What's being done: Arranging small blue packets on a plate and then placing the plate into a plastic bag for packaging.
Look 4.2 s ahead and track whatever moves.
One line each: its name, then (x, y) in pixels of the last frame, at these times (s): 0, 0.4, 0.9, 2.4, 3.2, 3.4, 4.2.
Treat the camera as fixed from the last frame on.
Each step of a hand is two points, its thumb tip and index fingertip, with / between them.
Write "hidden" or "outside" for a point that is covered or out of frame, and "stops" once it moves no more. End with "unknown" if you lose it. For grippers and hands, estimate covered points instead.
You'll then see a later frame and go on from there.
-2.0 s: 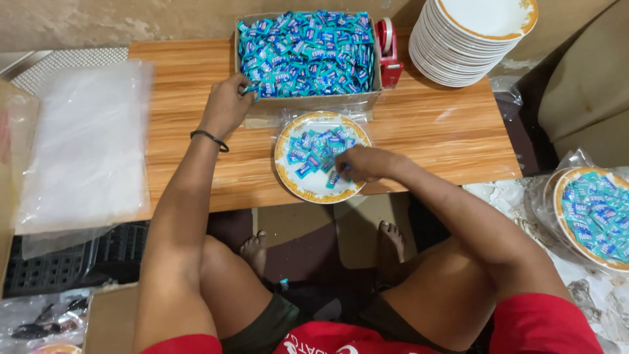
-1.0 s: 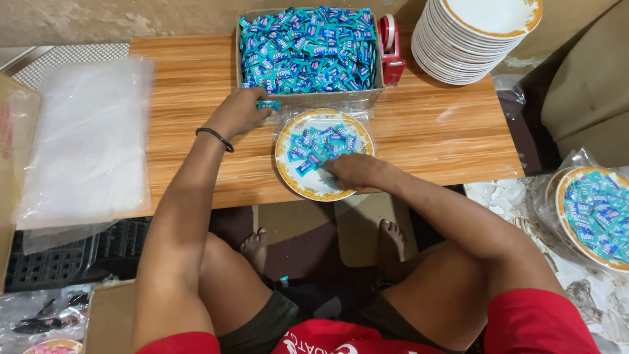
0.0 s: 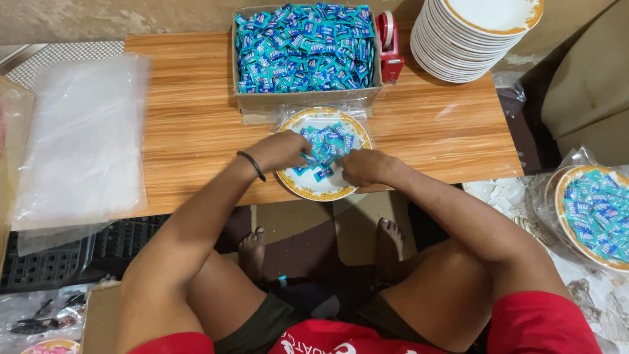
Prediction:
bunch of small blue packets: (307, 162) (310, 172) (317, 176) hidden hidden hidden hidden
bunch of small blue packets: hidden hidden hidden hidden hidden (352, 81) (371, 69)
bunch of small blue packets: hidden hidden hidden hidden hidden (273, 84) (248, 73)
left hand: (302, 162)/(308, 154) (309, 167)/(313, 161) (318, 183)/(318, 184) (264, 91)/(257, 74) (273, 88)/(278, 83) (269, 84)/(273, 82) (253, 73)/(252, 73)
right hand: (344, 174)/(351, 176) (345, 174)/(356, 173) (345, 177)/(353, 175) (337, 85)/(347, 78) (344, 84)/(343, 85) (356, 83)/(348, 80) (370, 70)/(363, 63)

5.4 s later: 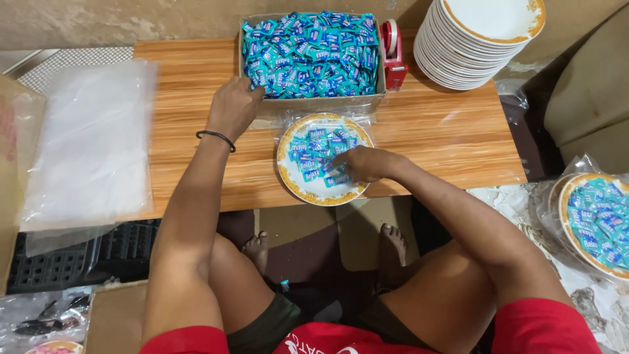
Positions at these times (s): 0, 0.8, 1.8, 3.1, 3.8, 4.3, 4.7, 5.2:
bunch of small blue packets: (257, 88) (255, 90) (258, 96) (315, 174) (319, 173) hidden hidden hidden
left hand: (257, 90)/(260, 94) (257, 94)/(258, 97) (256, 99)/(256, 99) (304, 176)/(302, 181) (316, 196)/(313, 185) (322, 189)/(313, 166) (323, 188)/(318, 169) (319, 181)/(322, 159)
right hand: (348, 174)/(333, 169) (354, 177)/(348, 165) (320, 187)/(332, 159) (351, 159)/(335, 154) (344, 193)/(344, 192) (328, 184)/(338, 157) (330, 191)/(333, 162) (340, 189)/(343, 187)

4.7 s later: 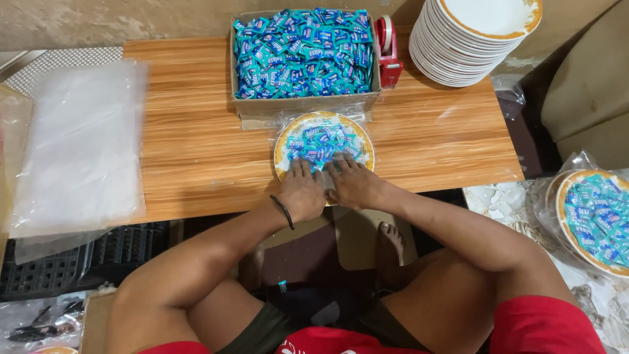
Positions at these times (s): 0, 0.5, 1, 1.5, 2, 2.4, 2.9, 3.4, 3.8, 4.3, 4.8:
bunch of small blue packets: hidden hidden hidden hidden hidden hidden (262, 85) (257, 85) (253, 83) (249, 80) (255, 77)
left hand: (320, 191)/(315, 171) (317, 184)/(319, 162) (269, 104)/(259, 76) (288, 105)/(277, 83) (275, 102)/(275, 98) (265, 90)/(271, 90) (255, 89)/(265, 80) (255, 89)/(262, 77) (255, 89)/(250, 64) (253, 81)/(252, 73) (260, 77)/(258, 71)
right hand: (328, 193)/(330, 164) (337, 192)/(340, 189) (353, 110)/(347, 89) (331, 105)/(333, 77) (342, 94)/(335, 90) (350, 80)/(345, 68) (360, 81)/(356, 64) (355, 81)/(354, 70) (364, 80)/(358, 66) (361, 82)/(358, 72) (363, 76)/(361, 70)

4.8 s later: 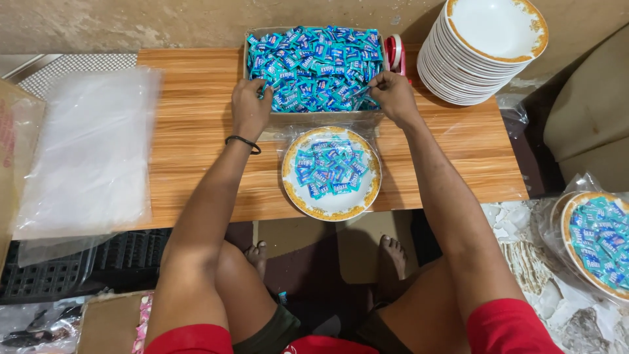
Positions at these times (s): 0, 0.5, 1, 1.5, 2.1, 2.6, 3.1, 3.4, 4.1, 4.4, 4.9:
bunch of small blue packets: (366, 93) (350, 138) (349, 185) (338, 194) (328, 200) (323, 196) hidden hidden hidden hidden hidden
bunch of small blue packets: (264, 91) (277, 100) (280, 105) (281, 107) (285, 111) (285, 116) (280, 120) (280, 123) (292, 146) (299, 168) (315, 189)
left hand: (269, 91)/(267, 86) (280, 100)/(276, 101) (283, 114)/(272, 114) (284, 116)/(272, 115) (280, 119)/(272, 118) (280, 121)/(273, 120) (275, 121)/(272, 118) (273, 121)/(271, 118) (283, 139)/(291, 142) (290, 158)/(300, 159) (299, 182)/(301, 183)
right hand: (370, 92)/(368, 86) (352, 136)/(349, 132) (361, 184)/(355, 182) (353, 196)/(339, 191) (346, 198)/(326, 192) (347, 200)/(324, 184) (331, 204)/(310, 186) (330, 206)/(307, 191) (326, 197)/(315, 188) (321, 204)/(311, 186) (338, 190)/(317, 174)

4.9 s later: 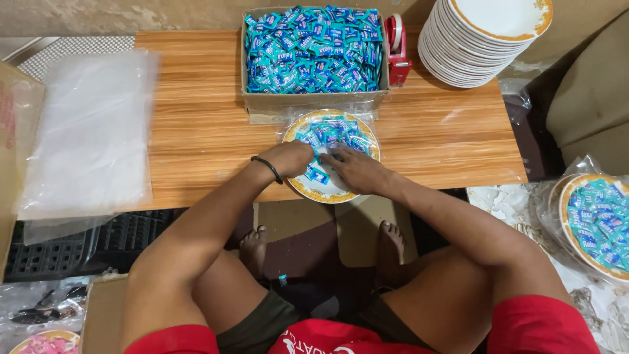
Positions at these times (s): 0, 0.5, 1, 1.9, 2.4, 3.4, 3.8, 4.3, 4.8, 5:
bunch of small blue packets: hidden hidden hidden hidden hidden (370, 83) (356, 114) (338, 174) (344, 173) (344, 175)
bunch of small blue packets: hidden hidden hidden hidden hidden hidden (264, 86) (255, 87) (253, 95) (253, 94)
left hand: (299, 163)/(302, 166) (297, 176)/(295, 178) (298, 182)/(294, 183) (275, 98)/(276, 81) (295, 101)/(300, 87) (268, 85)/(279, 85) (260, 89)/(269, 83) (253, 84)/(263, 78) (245, 86)/(253, 78) (246, 84)/(253, 76)
right hand: (338, 172)/(318, 156) (339, 183)/(320, 164) (330, 192)/(329, 171) (339, 94)/(344, 71) (352, 98)/(351, 93) (368, 78)/(361, 73) (359, 113)/(353, 114) (343, 184)/(347, 181) (355, 171)/(346, 166) (354, 171)/(346, 174)

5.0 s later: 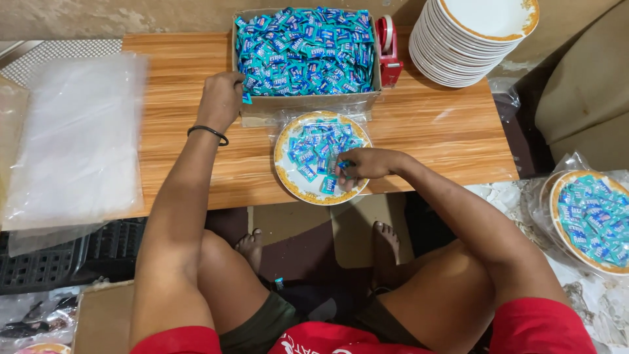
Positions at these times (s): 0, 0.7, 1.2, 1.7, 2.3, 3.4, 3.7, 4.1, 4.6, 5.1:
bunch of small blue packets: (245, 95) (276, 137) (302, 172) (310, 173) (320, 177) hidden hidden hidden hidden hidden
left hand: (238, 85)/(245, 78) (272, 137)/(277, 138) (294, 178)/(290, 173) (307, 166)/(301, 168) (312, 186)/(306, 186) (286, 101)/(280, 82) (284, 101)/(285, 91) (284, 94)/(289, 89) (264, 87)/(270, 85) (257, 86)/(262, 84)
right hand: (348, 171)/(340, 174) (338, 183)/(330, 182) (335, 180)/(337, 172) (338, 180)/(341, 177) (339, 179)/(337, 178) (333, 101)/(335, 72) (336, 98)/(333, 81) (342, 93)/(334, 86) (353, 76)/(348, 69) (363, 75)/(363, 66)

